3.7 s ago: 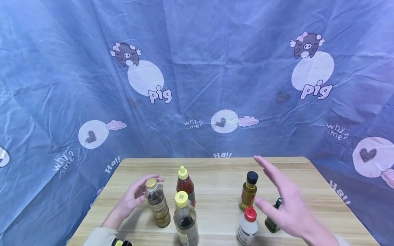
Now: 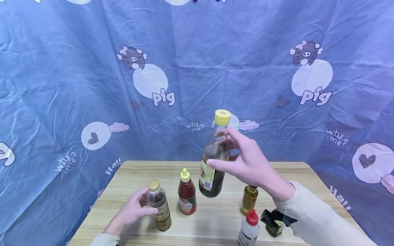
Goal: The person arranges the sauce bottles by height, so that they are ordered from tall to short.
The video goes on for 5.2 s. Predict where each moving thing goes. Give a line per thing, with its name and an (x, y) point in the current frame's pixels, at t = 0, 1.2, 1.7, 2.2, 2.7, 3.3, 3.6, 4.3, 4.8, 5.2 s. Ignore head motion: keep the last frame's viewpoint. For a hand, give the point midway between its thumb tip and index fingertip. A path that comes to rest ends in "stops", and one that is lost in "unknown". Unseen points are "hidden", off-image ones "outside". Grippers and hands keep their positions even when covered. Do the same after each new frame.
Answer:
tall dark soy sauce bottle with yellow cap: (214, 159) (193, 136) (194, 143) (192, 149) (189, 151) (186, 154) (186, 155) (184, 154) stops
right hand: (215, 151) (194, 127) (194, 135) (191, 142) (190, 145) (186, 149) (186, 151) (185, 148) (184, 147) (188, 146)

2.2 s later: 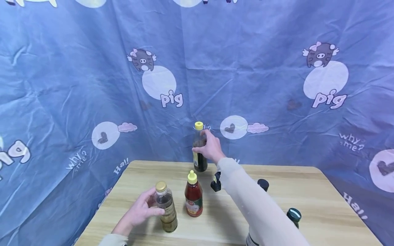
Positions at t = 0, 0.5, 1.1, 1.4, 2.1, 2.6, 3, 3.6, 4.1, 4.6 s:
tall dark soy sauce bottle with yellow cap: (200, 149) (197, 151) (194, 155) (194, 155) (192, 154) stops
right hand: (200, 142) (198, 145) (194, 149) (194, 151) (193, 149) (192, 147) (196, 146) (198, 136) (195, 142) (191, 164)

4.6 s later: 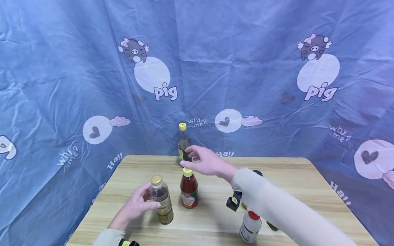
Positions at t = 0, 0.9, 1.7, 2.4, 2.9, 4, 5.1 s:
clear bottle of amber liquid with gold cap: (161, 201) (161, 201) (161, 201) (163, 197) (166, 178) (185, 156) (198, 157)
left hand: (164, 197) (164, 197) (163, 197) (164, 193) (168, 174) (188, 158) (202, 154)
right hand: (186, 158) (191, 175) (186, 183) (186, 183) stops

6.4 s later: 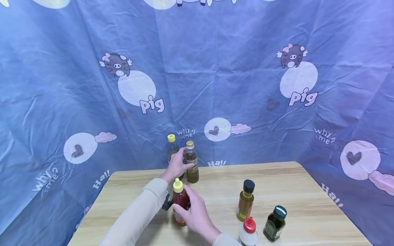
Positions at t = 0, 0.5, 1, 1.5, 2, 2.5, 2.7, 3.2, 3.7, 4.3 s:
red ketchup squeeze bottle with yellow nozzle: (181, 204) (181, 203) (181, 203) (181, 204) (181, 204) (183, 206) (184, 208) (188, 202) (207, 182) (227, 147)
left hand: (194, 157) (192, 154) (191, 154) (189, 153) (175, 159) (164, 174) (164, 180) (169, 190) (186, 196) (225, 199)
right hand: (178, 197) (179, 197) (179, 196) (178, 196) (178, 198) (179, 201) (179, 202) (185, 197) (206, 176) (228, 138)

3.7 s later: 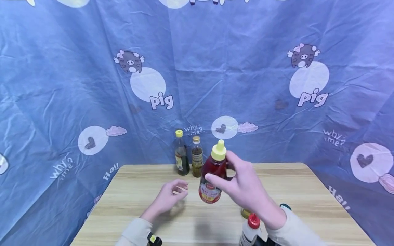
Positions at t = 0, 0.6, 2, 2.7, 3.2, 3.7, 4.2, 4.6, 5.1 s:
red ketchup squeeze bottle with yellow nozzle: (214, 176) (234, 143) (228, 140) (223, 144) (222, 149) (217, 157) (216, 161) stops
small yellow oil bottle with black cap: (246, 212) (246, 212) (251, 193) stops
left hand: (191, 190) (230, 195) (260, 198) stops
right hand: (213, 170) (235, 135) (228, 131) (224, 139) (223, 145) (220, 154) stops

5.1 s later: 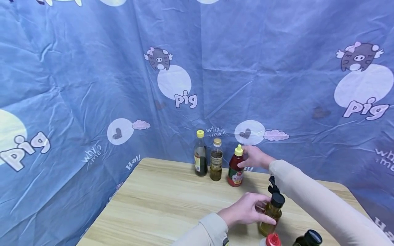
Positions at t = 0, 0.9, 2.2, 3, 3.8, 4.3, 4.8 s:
small yellow oil bottle with black cap: (272, 215) (271, 216) (271, 216) (264, 192) (261, 179) (260, 176) (259, 173)
left hand: (281, 215) (282, 217) (284, 218) (276, 191) (272, 175) (271, 173) (268, 171)
right hand: (242, 162) (249, 149) (279, 224) outside outside unknown

